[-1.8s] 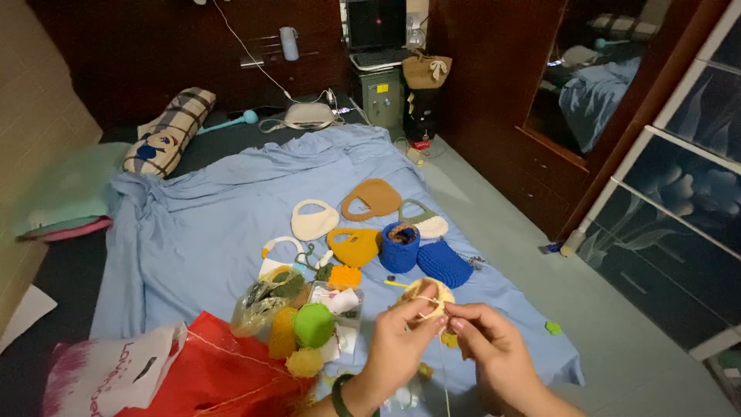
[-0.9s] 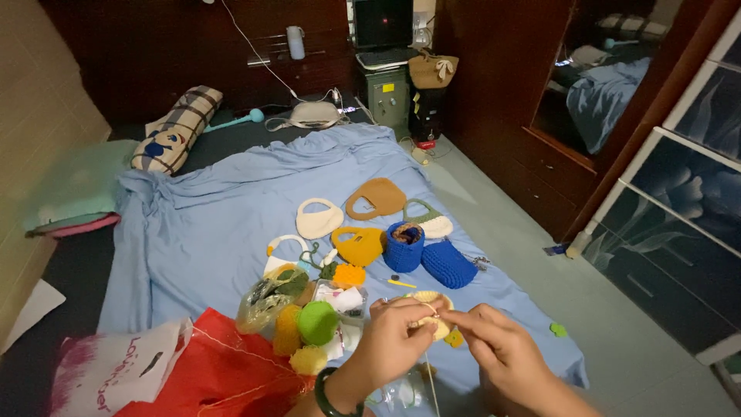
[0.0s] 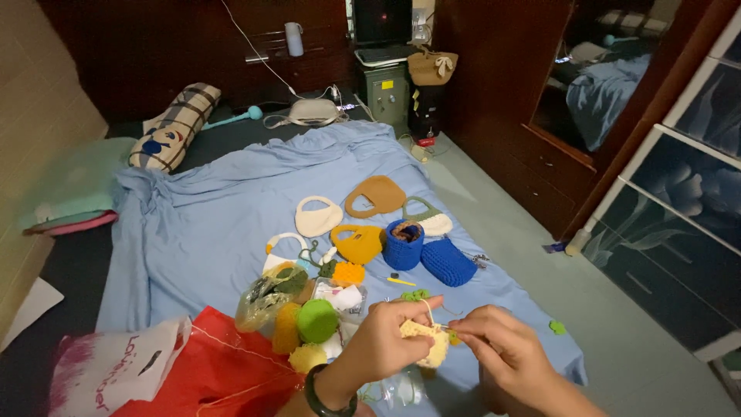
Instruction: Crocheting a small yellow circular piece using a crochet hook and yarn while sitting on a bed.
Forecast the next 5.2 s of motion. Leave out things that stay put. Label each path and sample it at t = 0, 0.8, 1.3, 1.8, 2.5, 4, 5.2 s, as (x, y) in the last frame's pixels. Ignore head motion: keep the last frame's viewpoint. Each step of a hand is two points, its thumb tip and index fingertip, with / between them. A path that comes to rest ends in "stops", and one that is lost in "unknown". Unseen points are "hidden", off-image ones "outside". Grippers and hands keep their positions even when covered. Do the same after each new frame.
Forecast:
pale yellow crochet piece: (427, 343) (429, 349) (423, 340) (411, 294) (428, 321) (429, 347) (430, 341)
left hand: (423, 340)/(418, 343) (435, 347)/(448, 328) (421, 339)/(435, 332) (420, 339)/(445, 302) (431, 325)/(440, 321) (426, 343)/(418, 343) (431, 339)/(443, 333)
right hand: (466, 336)/(451, 327) (454, 342)/(434, 330) (470, 342)/(441, 330) (469, 335)/(441, 320) (486, 333)/(452, 315) (465, 341)/(453, 335) (468, 341)/(445, 329)

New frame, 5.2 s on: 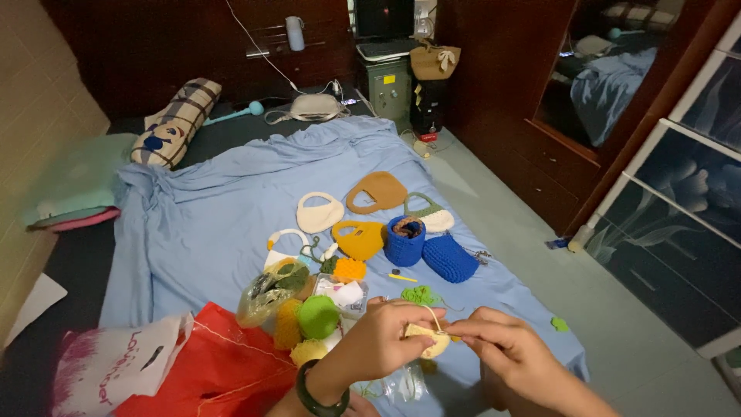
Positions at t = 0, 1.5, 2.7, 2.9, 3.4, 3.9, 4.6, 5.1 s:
pale yellow crochet piece: (428, 341) (438, 328) (430, 350) (427, 356) (423, 368) (434, 351) (421, 318) (437, 302)
metal crochet hook: (448, 334) (460, 323) (450, 336) (448, 338) (451, 353) (448, 337) (447, 332) (460, 316)
left hand: (429, 338)/(441, 332) (441, 329)/(453, 320) (426, 351)/(413, 343) (419, 350)/(448, 324) (412, 356)/(437, 352) (440, 349)/(434, 352) (430, 332)/(442, 335) (450, 318)/(452, 321)
right hand: (467, 340)/(443, 328) (470, 332)/(453, 311) (466, 345)/(455, 337) (467, 349)/(454, 340) (467, 352)/(453, 350) (458, 345)/(441, 332) (479, 344)/(448, 329) (468, 322)/(461, 310)

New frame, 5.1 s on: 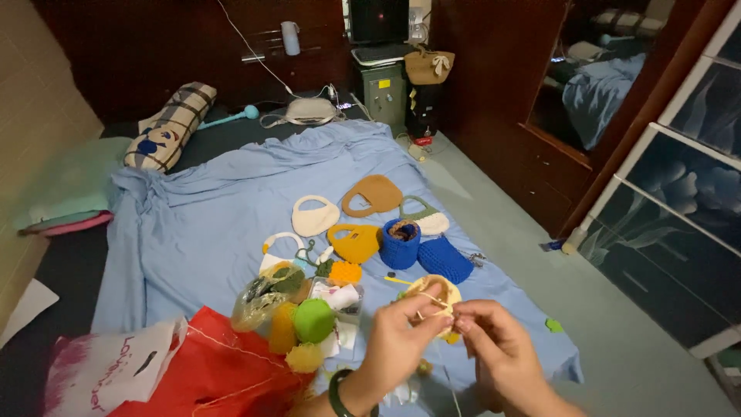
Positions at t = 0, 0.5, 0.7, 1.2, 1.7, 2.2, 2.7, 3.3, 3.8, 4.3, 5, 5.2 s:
pale yellow crochet piece: (433, 303) (429, 329) (433, 333) (429, 309) (425, 354) (416, 367) (426, 347) (410, 296) (434, 315) (431, 331) (432, 337) (426, 345)
metal crochet hook: (456, 317) (454, 326) (454, 327) (457, 328) (444, 338) (444, 348) (448, 338) (444, 326) (453, 319) (454, 327) (456, 326) (447, 329)
left hand: (446, 319)/(448, 322) (428, 328)/(443, 316) (432, 332)/(446, 319) (450, 328)/(448, 321) (422, 352)/(448, 317) (410, 354)/(449, 329) (431, 347)/(434, 348) (420, 333)/(443, 307) (439, 323)/(441, 326) (431, 331)/(436, 331) (435, 335)/(427, 340) (426, 343)/(415, 344)
right hand: (464, 323)/(457, 312) (471, 336)/(447, 319) (466, 337)/(443, 316) (464, 330)/(453, 319) (465, 348)/(449, 337) (470, 352)/(448, 343) (464, 347)/(441, 333) (470, 341)/(441, 327) (467, 329)/(452, 311) (467, 336)/(444, 313) (463, 334)/(452, 318) (467, 340)/(451, 330)

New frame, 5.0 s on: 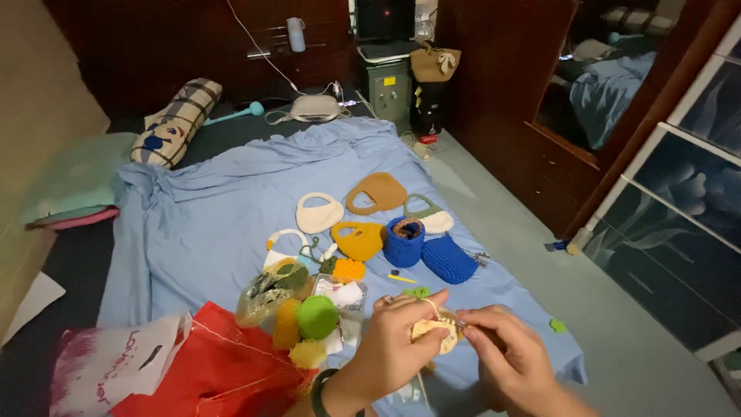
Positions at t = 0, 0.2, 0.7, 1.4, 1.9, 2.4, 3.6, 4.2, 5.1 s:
pale yellow crochet piece: (437, 335) (431, 343) (420, 362) (428, 342) (419, 291) (433, 319) (439, 335) (423, 367) (435, 353)
metal crochet hook: (461, 324) (452, 327) (446, 343) (448, 335) (455, 322) (452, 317) (465, 327) (446, 344) (449, 340)
left hand: (440, 333)/(431, 338) (430, 341)/(419, 342) (413, 350)/(447, 327) (425, 339)/(435, 340) (434, 326)/(454, 301) (436, 322)/(447, 320) (446, 333)/(430, 344) (416, 352)/(457, 333) (439, 348)/(414, 351)
right hand: (468, 333)/(457, 316) (472, 338)/(456, 328) (476, 348)/(452, 339) (479, 346)/(444, 332) (467, 332)/(450, 322) (488, 326)/(454, 311) (470, 335)/(460, 319) (471, 352)/(453, 343) (456, 347)/(439, 332)

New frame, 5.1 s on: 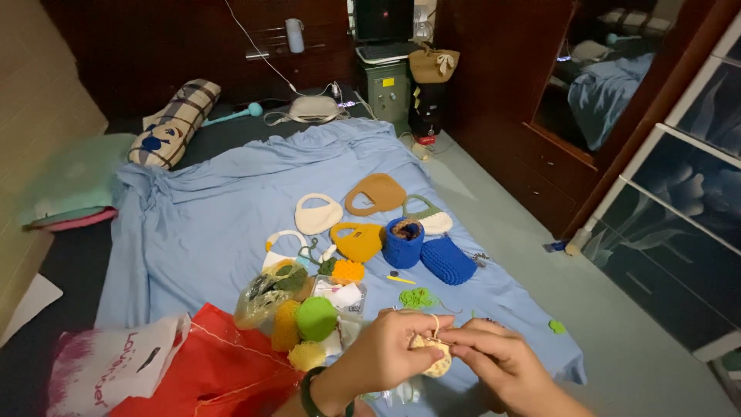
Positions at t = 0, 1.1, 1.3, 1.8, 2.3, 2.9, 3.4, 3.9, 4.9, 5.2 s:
pale yellow crochet piece: (433, 356) (434, 295) (439, 315) (437, 334) (428, 295) (426, 355) (422, 363) (431, 352) (415, 295) (438, 305)
metal crochet hook: (448, 343) (458, 319) (458, 318) (459, 328) (459, 326) (447, 338) (445, 343) (450, 340) (451, 325) (459, 319)
left hand: (438, 351)/(413, 354) (448, 323)/(447, 292) (444, 327)/(440, 335) (434, 330)/(442, 333) (444, 319)/(452, 292) (422, 345)/(449, 315) (418, 348)/(455, 324) (440, 347)/(453, 319) (429, 330)/(450, 305) (454, 325)/(443, 286)
right hand: (455, 350)/(437, 335) (468, 329)/(461, 315) (473, 334)/(455, 313) (468, 335)/(449, 317) (465, 321)/(453, 314) (469, 350)/(454, 337) (466, 350)/(449, 342) (459, 349)/(442, 330) (464, 334)/(448, 327) (470, 327)/(465, 313)

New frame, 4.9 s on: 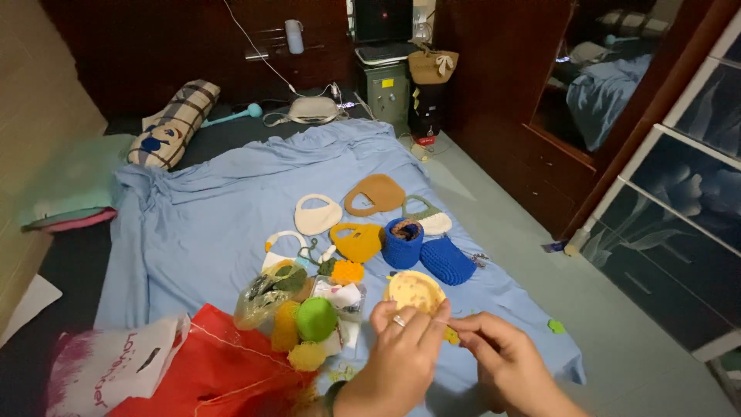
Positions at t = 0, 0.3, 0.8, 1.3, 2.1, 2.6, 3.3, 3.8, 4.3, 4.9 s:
pale yellow crochet piece: (415, 294) (437, 304) (432, 332) (448, 328) (426, 364) (428, 359) (423, 332) (429, 298) (430, 324) (426, 305)
metal crochet hook: (450, 324) (458, 318) (456, 328) (458, 324) (449, 343) (449, 343) (443, 339) (459, 320) (449, 324) (458, 325)
left hand: (429, 329)/(449, 304) (453, 324)/(443, 286) (433, 330)/(445, 300) (448, 323)/(453, 294) (429, 349)/(451, 320) (433, 347)/(446, 341) (423, 338)/(424, 351) (448, 322)/(453, 292) (430, 328)/(450, 315) (443, 322)/(455, 298)
right hand: (463, 334)/(447, 326) (470, 327)/(464, 313) (468, 336)/(447, 320) (466, 324)/(448, 313) (472, 349)/(455, 342) (461, 348)/(443, 335) (480, 353)/(441, 338) (468, 327)/(462, 319) (483, 342)/(449, 319) (465, 324)/(450, 315)

